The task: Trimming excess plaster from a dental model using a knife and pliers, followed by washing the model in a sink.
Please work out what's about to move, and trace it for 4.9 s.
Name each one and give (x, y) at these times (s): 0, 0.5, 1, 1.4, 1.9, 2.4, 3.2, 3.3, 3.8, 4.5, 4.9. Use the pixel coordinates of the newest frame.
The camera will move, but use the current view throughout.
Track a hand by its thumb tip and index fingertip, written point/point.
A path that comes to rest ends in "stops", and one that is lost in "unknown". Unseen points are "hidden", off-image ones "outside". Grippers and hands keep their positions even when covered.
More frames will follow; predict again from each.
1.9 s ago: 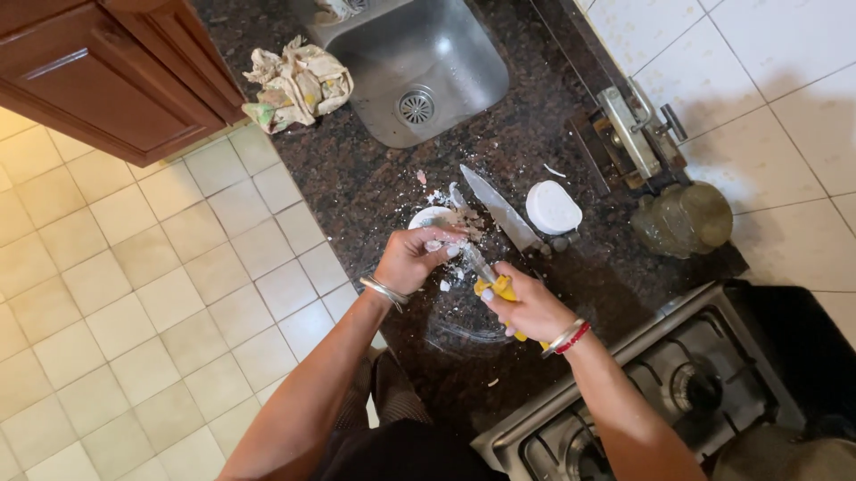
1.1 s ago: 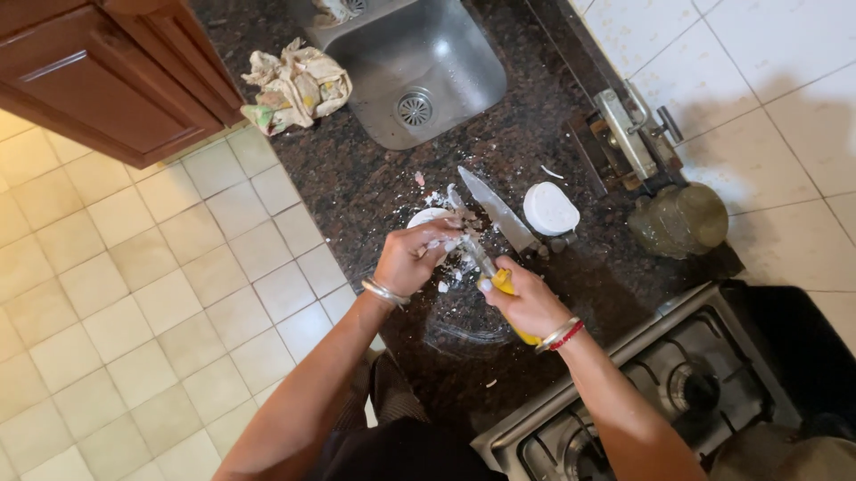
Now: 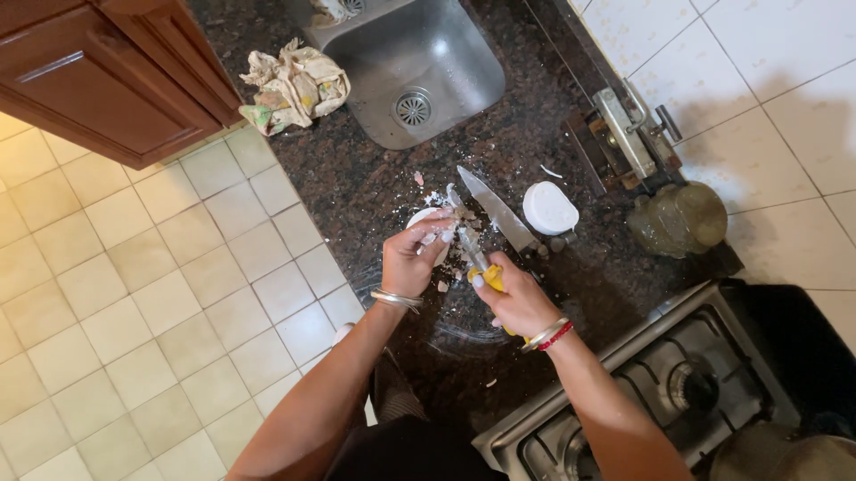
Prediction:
yellow-handled pliers: (488, 274) (495, 275) (493, 275) (495, 274) (496, 274) (490, 277) (496, 274) (497, 276) (498, 270) (517, 302) (508, 281)
pink dental model piece: (445, 232) (450, 234) (442, 233) (441, 236) (444, 238) (441, 244) (447, 236) (449, 238) (455, 247) (475, 239) (470, 246)
left hand: (451, 234)/(453, 223) (451, 238)/(460, 236) (450, 244)/(446, 230) (442, 239)/(443, 225) (455, 245)/(455, 230) (445, 254)/(453, 248) (455, 249)/(458, 236) (453, 246)/(455, 233) (460, 251)/(463, 232) (483, 238)/(493, 238) (455, 167)/(493, 198)
right hand: (479, 281)/(481, 272) (487, 281)/(490, 275) (493, 286)/(497, 268) (493, 284)/(492, 260) (499, 286)/(494, 262) (498, 286)/(496, 269) (494, 283)/(495, 268) (489, 286)/(490, 274) (500, 282)/(498, 261) (506, 301)/(493, 293) (499, 291)/(521, 273)

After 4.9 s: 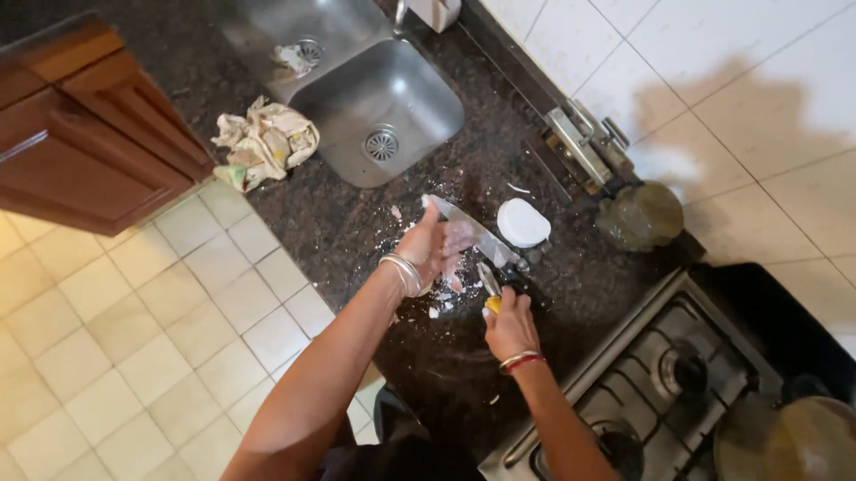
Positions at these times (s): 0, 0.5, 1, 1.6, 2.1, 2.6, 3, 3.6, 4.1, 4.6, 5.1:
large black-handled knife: (487, 240) (487, 240) (487, 240) (487, 240) (487, 240) (487, 240) (487, 240) (487, 240) (487, 240) (480, 251) (475, 162)
left hand: (426, 204)/(466, 227) (355, 154)/(393, 189) (358, 83)/(365, 99) outside outside outside (405, 42)/(409, 65) (438, 95)/(436, 126) (421, 128)/(417, 138) (430, 94)/(402, 118) (407, 125)/(410, 131)
right hand: (487, 312)/(504, 291) (429, 227)/(444, 220) (379, 207)/(385, 212) (346, 130)/(343, 141) (318, 85)/(312, 94) (383, 86)/(368, 86) (410, 94)/(407, 106) (404, 34)/(423, 55) (378, 104)/(382, 105) (529, 286)/(532, 314) (511, 210)/(521, 218)

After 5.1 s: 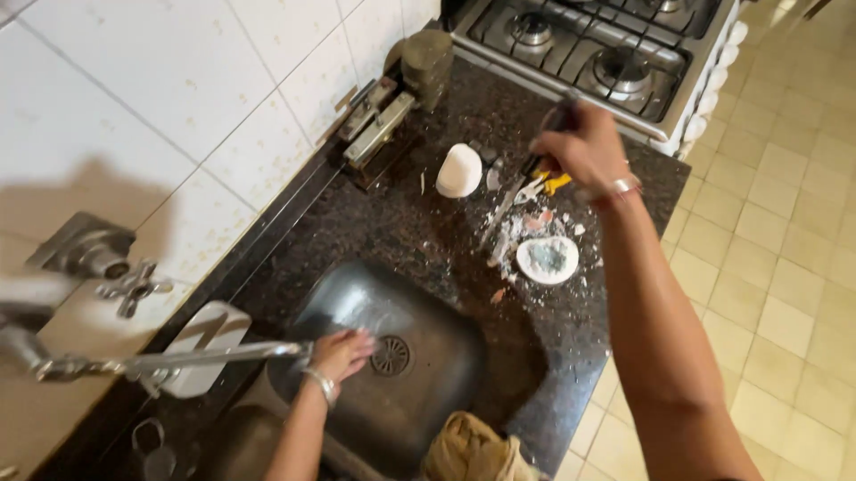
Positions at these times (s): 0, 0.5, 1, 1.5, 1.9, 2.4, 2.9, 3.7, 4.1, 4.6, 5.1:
large black-handled knife: (524, 180) (317, 342) (345, 319) (346, 324) (339, 345) (335, 342) (340, 336) (329, 382) (335, 346) (343, 322) (322, 411)
left hand: (365, 331)/(361, 329) (385, 372)/(379, 384) (347, 358)/(345, 339) (323, 379)/(324, 360) (315, 394)/(321, 371) (308, 402)/(317, 377) (319, 391)/(324, 369) (286, 447)/(297, 421) (318, 387)/(323, 372) (348, 349)/(333, 351) outside/(297, 461)
right hand: (533, 147)/(533, 138) (347, 447)/(332, 432) (341, 340)/(350, 345) (346, 340)/(346, 336) (352, 317)/(352, 314) (344, 334)/(351, 333) (332, 344)/(345, 339) (373, 321)/(374, 316) (340, 343)/(341, 342) (333, 356)/(340, 349) (374, 321)/(377, 327)

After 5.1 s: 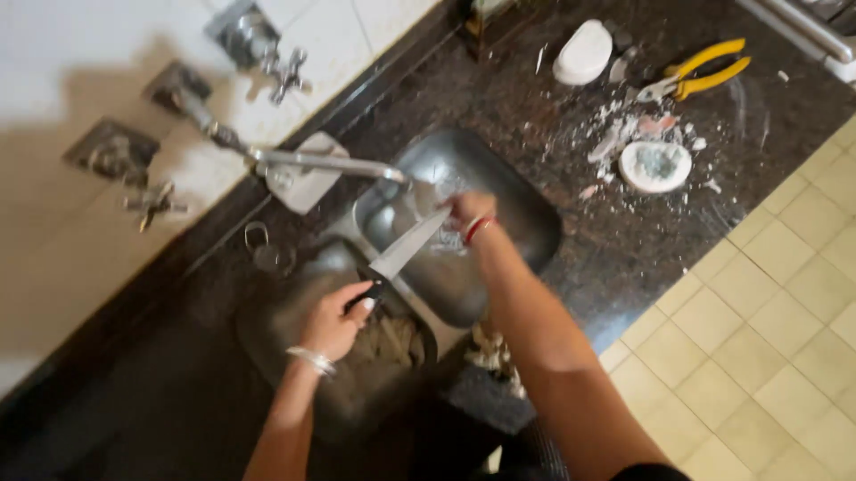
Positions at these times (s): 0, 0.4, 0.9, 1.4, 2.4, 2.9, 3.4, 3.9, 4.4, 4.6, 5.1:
large black-handled knife: (400, 253) (334, 307) (361, 322) (352, 344) stops
small white cloth: (388, 341) (388, 341) (383, 342) (412, 247) (389, 205) (427, 206) (448, 205) (457, 204) (457, 193) (442, 228) (474, 186)
left hand: (368, 307)/(371, 289) (338, 367)/(330, 349) (372, 367)/(359, 349) (408, 269)/(394, 232) (381, 195)/(380, 198) (416, 193)/(430, 203) (456, 231)/(452, 222) (460, 219)/(446, 215) (455, 218)/(447, 203) (455, 252)/(465, 259) (471, 196)/(465, 164)
right hand: (449, 200)/(450, 206) (462, 255)/(461, 242) (381, 352)/(389, 346) (437, 236)/(419, 216) (400, 214)/(404, 216) (435, 191)/(434, 173) (473, 244)/(458, 199) (459, 186)/(456, 182) (482, 226)/(469, 180) (442, 213)/(425, 197) (490, 183)/(499, 171)

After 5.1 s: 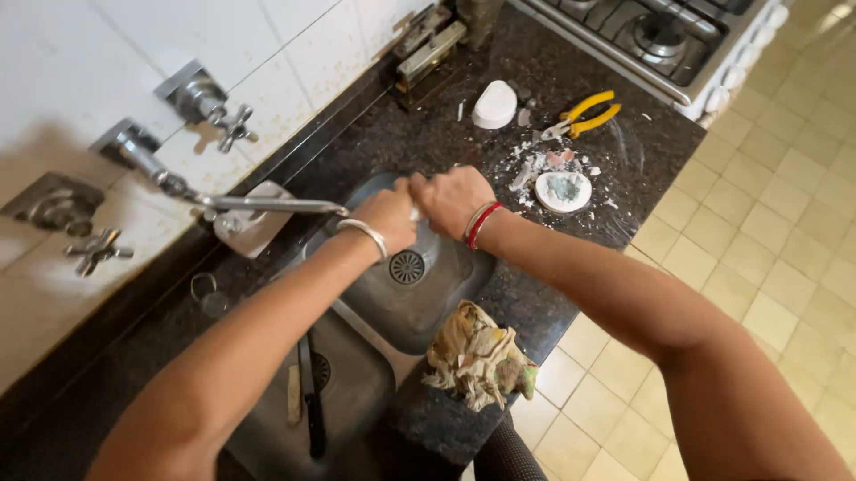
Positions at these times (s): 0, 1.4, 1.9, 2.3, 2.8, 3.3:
stained beige rag: (479, 357) (479, 357) (479, 357) (479, 357) (483, 348) (427, 358)
small white cloth: (413, 211) (409, 279) (129, 217) (149, 243) (126, 224) (378, 336)
chrome cross tap handle: (98, 250) (98, 250) (77, 240) (99, 241) (83, 243) (98, 254)
left hand: (413, 223)/(406, 196) (393, 274)/(392, 254) (165, 214)/(88, 228) (69, 244)/(129, 216) (133, 256)/(76, 245) (428, 326)/(427, 309)
right hand: (427, 207)/(434, 197) (440, 278)/(437, 267) (428, 308)/(417, 287) (438, 296)/(427, 290) (441, 370)/(435, 334) (426, 343)/(412, 332)

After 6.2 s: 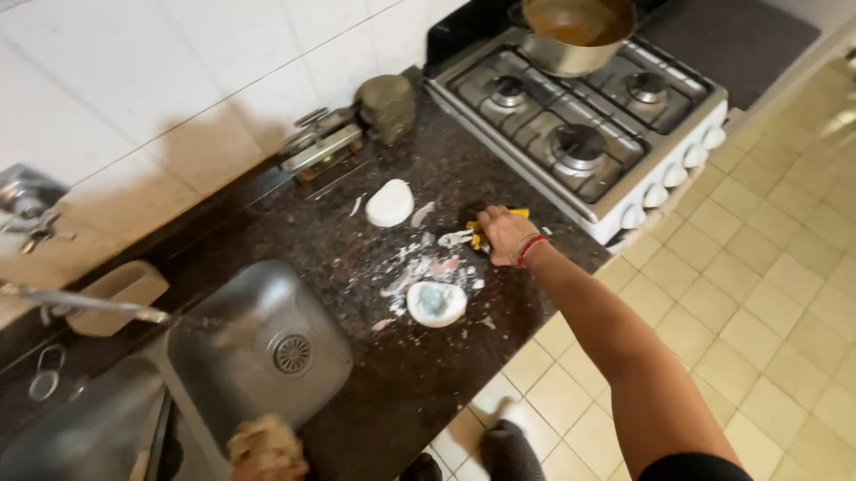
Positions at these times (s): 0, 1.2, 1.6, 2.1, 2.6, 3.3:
yellow-handled pliers: (484, 232) outside (836, 153) (769, 185) (756, 196) (682, 195)
stained beige rag: (266, 448) (725, 208) (712, 196) (661, 208) (649, 218) (656, 195)
wooden drawer with knob: hidden (659, 187) (659, 187) (642, 198) (630, 204) (688, 216)
left hand: (269, 427)/(252, 451) (734, 214)/(707, 198) (718, 191)/(693, 182) (669, 203)/(650, 193) (658, 210)/(641, 207) (669, 204)/(661, 191)
right hand: (496, 250)/(485, 224) outside/(838, 196) (822, 177)/(803, 164) (764, 198)/(752, 181) (748, 205)/(742, 193) (668, 198)/(658, 193)

